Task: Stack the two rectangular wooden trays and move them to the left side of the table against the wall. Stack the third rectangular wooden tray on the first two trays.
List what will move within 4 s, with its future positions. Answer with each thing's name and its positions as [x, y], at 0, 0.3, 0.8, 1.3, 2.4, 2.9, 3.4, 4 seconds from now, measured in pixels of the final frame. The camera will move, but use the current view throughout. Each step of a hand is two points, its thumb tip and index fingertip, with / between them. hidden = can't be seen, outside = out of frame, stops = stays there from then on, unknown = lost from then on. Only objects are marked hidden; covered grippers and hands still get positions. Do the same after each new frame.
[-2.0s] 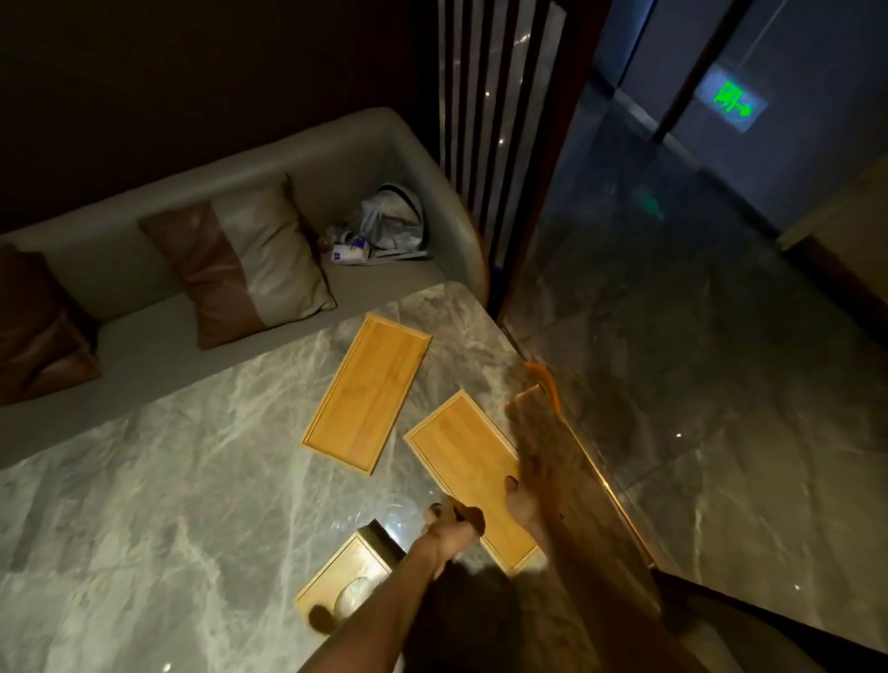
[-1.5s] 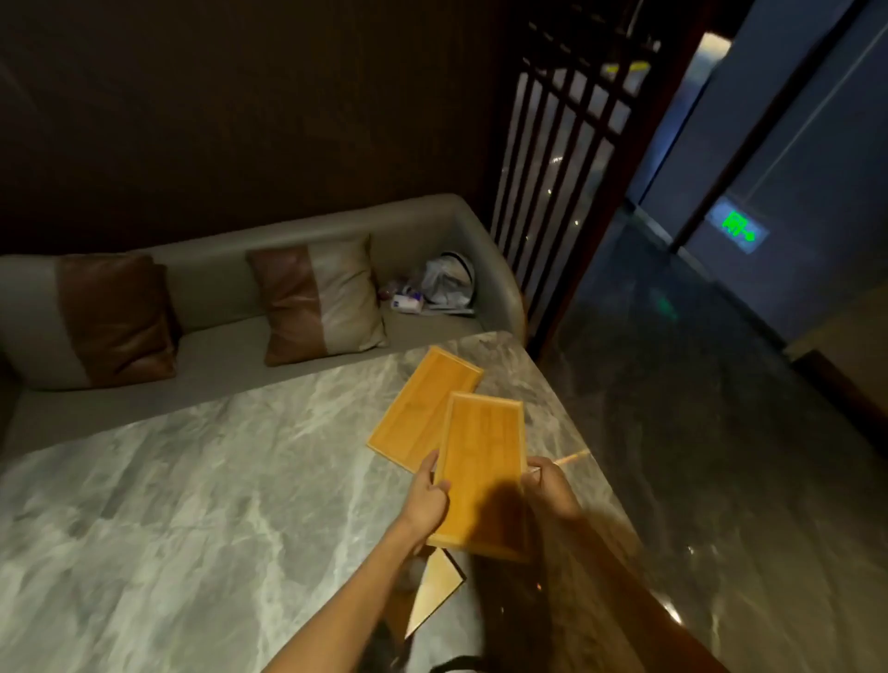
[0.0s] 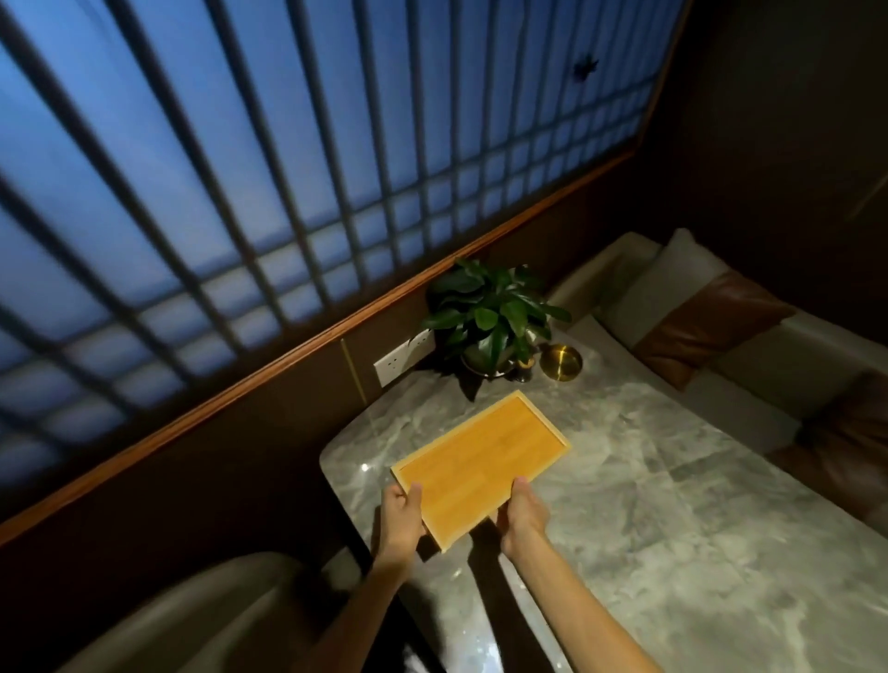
rectangular wooden tray: [479, 468] [445, 442] [432, 451] [430, 438] [419, 414] [421, 406] [420, 397] [420, 397]
left hand: [420, 486]/[419, 491] [382, 444]/[379, 448] [374, 447]/[367, 453] [368, 434]/[361, 438] [396, 440]/[389, 416] [395, 429]/[386, 409] [522, 448]/[531, 439] outside
right hand: [515, 479]/[502, 483] [474, 436]/[471, 435] [459, 433]/[472, 429] [466, 419]/[461, 409] [430, 423]/[437, 396] [428, 415]/[439, 393] [648, 547]/[637, 541] outside

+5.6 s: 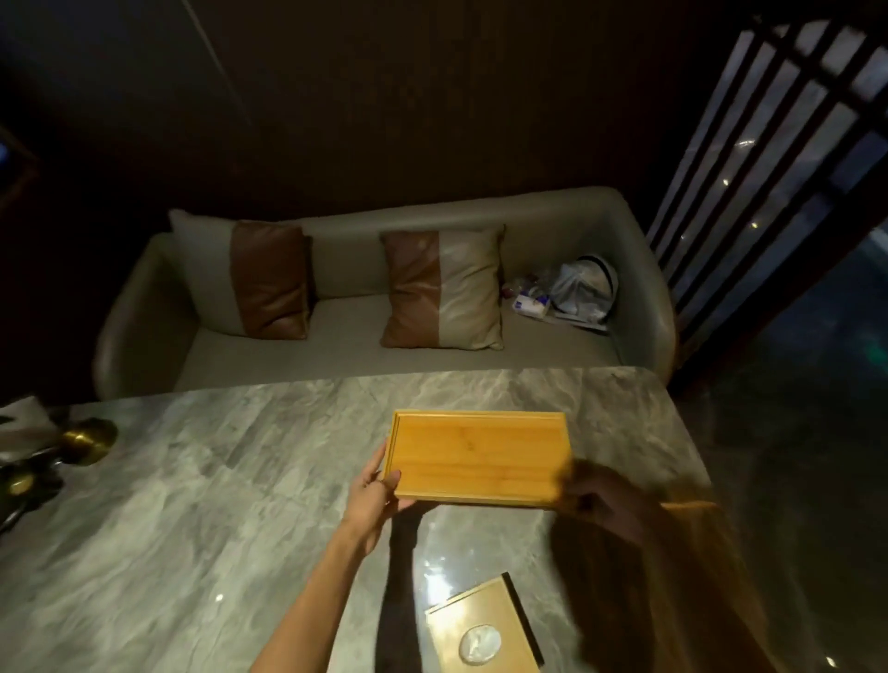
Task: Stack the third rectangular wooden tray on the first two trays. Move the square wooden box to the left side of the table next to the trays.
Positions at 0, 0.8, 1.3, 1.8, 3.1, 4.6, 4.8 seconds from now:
rectangular wooden tray: [479, 458] outside outside outside outside stops
left hand: [395, 475]/[382, 445] outside outside outside outside outside outside
right hand: [559, 494]/[552, 471] outside/[57, 651] outside outside [20, 610]/[45, 579] outside outside

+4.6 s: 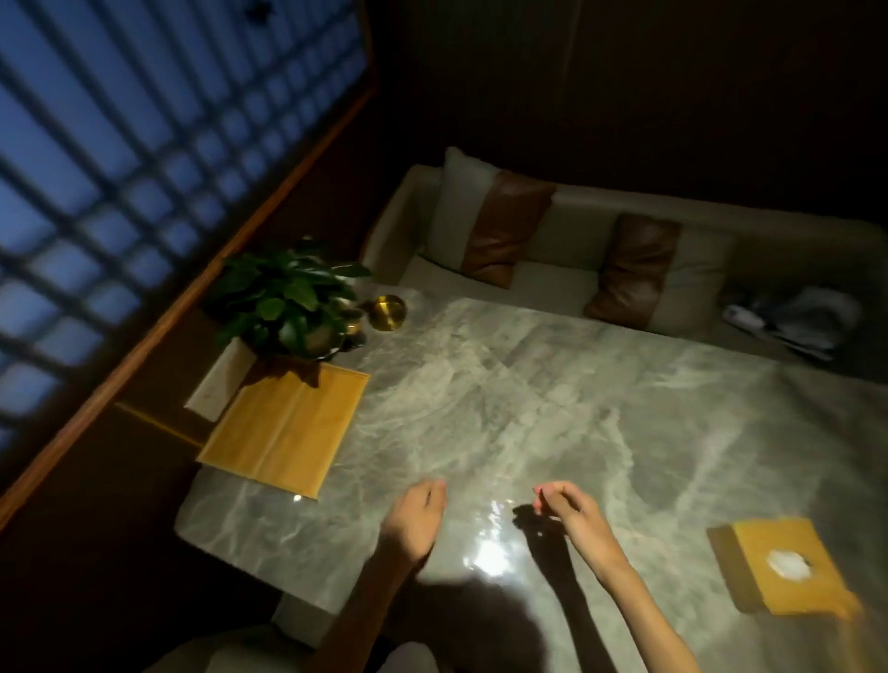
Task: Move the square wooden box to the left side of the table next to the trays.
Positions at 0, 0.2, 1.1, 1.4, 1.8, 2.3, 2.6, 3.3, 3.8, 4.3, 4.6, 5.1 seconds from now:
square wooden tissue box: [781, 565] [781, 565] [781, 565] [806, 568] [805, 567] [711, 537] [554, 497] [207, 545] [192, 510] [175, 493] [159, 494] [166, 492]
left hand: [437, 483]/[441, 505] [529, 518]/[528, 534] [726, 565]/[721, 569] [772, 551]/[740, 543] [801, 571]/[768, 563] [709, 541]/[676, 525] [544, 500]/[530, 486] [197, 559]/[192, 564] [178, 531]/[173, 533] [166, 512]/[161, 516] [171, 520]/[146, 506] [173, 551]/[163, 506]
right hand: [545, 500]/[538, 511] [666, 550]/[652, 543] outside [846, 563]/[834, 546] [842, 572]/[824, 561] unknown

